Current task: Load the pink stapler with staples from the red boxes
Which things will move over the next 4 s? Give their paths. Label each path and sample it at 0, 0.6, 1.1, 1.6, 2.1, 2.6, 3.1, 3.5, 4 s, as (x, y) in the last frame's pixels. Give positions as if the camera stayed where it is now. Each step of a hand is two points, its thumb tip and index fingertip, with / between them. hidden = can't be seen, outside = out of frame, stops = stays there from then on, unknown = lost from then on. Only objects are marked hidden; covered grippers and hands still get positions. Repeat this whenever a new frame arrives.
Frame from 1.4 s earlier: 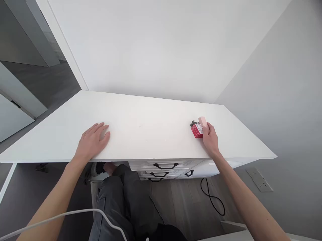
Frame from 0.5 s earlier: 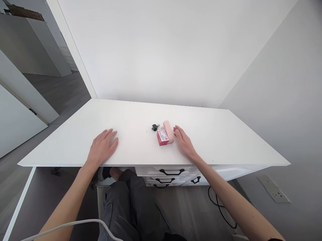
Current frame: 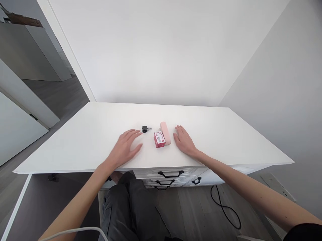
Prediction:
red and white staple box: (159, 137) (154, 136) (109, 127) (101, 133) (94, 140) (95, 140) stops
red and white staple box: (159, 141) (155, 140) (113, 129) (107, 133) (105, 135) (110, 133) (105, 135) stops
red and white staple box: (159, 145) (156, 143) (117, 129) (114, 131) stops
left hand: (141, 144)/(142, 134) (158, 146)/(153, 124) (121, 131)/(104, 120) (111, 138)/(97, 124) (103, 144)/(95, 128) (118, 134)/(114, 124) (148, 130)/(153, 128) (131, 126)/(129, 123) (137, 134)/(141, 129)

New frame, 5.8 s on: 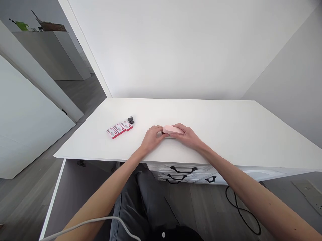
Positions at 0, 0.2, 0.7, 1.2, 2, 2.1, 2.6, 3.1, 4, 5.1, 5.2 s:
pink stapler: (173, 131) (174, 131) (174, 131) (177, 130) (178, 131) (177, 131) (175, 133) (177, 131) (177, 131) (147, 119) (143, 117)
strip of metal staples: hidden hidden hidden hidden hidden hidden hidden hidden (161, 125) (137, 130) (138, 130)
left hand: (168, 134)/(168, 134) (169, 134)/(168, 133) (169, 134)/(168, 134) (171, 137)/(171, 137) (173, 138)/(174, 136) (172, 138)/(173, 136) (173, 140)/(173, 140) (174, 137)/(176, 138) (160, 124)/(159, 126) (135, 126)/(134, 127) (136, 126)/(134, 127)
right hand: (172, 134)/(170, 129) (172, 134)/(170, 129) (172, 135)/(171, 130) (174, 132)/(172, 128) (175, 132)/(173, 128) (176, 133)/(172, 129) (175, 136)/(171, 132) (178, 133)/(171, 128) (177, 131)/(172, 129) (148, 124)/(148, 114) (142, 125)/(146, 113)

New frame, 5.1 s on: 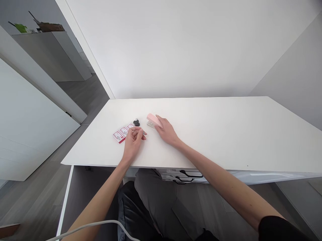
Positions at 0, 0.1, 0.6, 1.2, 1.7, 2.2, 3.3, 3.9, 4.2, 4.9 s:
pink stapler: (154, 120) (150, 119) (146, 118) stops
red and white staple box: (131, 127) (131, 127) (131, 127) (134, 129) (156, 151) (161, 153) (171, 151) (174, 152) (172, 154) (167, 150)
strip of metal staples: (145, 133) (146, 133) (147, 133) (156, 129) (171, 146) (173, 160) hidden hidden hidden hidden
left hand: (143, 129)/(141, 130) (144, 130)/(142, 130) (146, 130)/(142, 129) (139, 132)/(130, 123) (160, 155)/(156, 144) (164, 158)/(161, 148) (162, 149)/(163, 141) (164, 148)/(164, 142) (164, 150)/(166, 144) (167, 155)/(163, 147)
right hand: (155, 126)/(155, 116) (149, 127)/(152, 114) (145, 136)/(144, 133) (154, 131)/(155, 129) (171, 150)/(169, 146) (172, 166)/(169, 159) (165, 153)/(164, 150) (180, 157)/(177, 150) (176, 157)/(173, 151) (177, 157)/(175, 148)

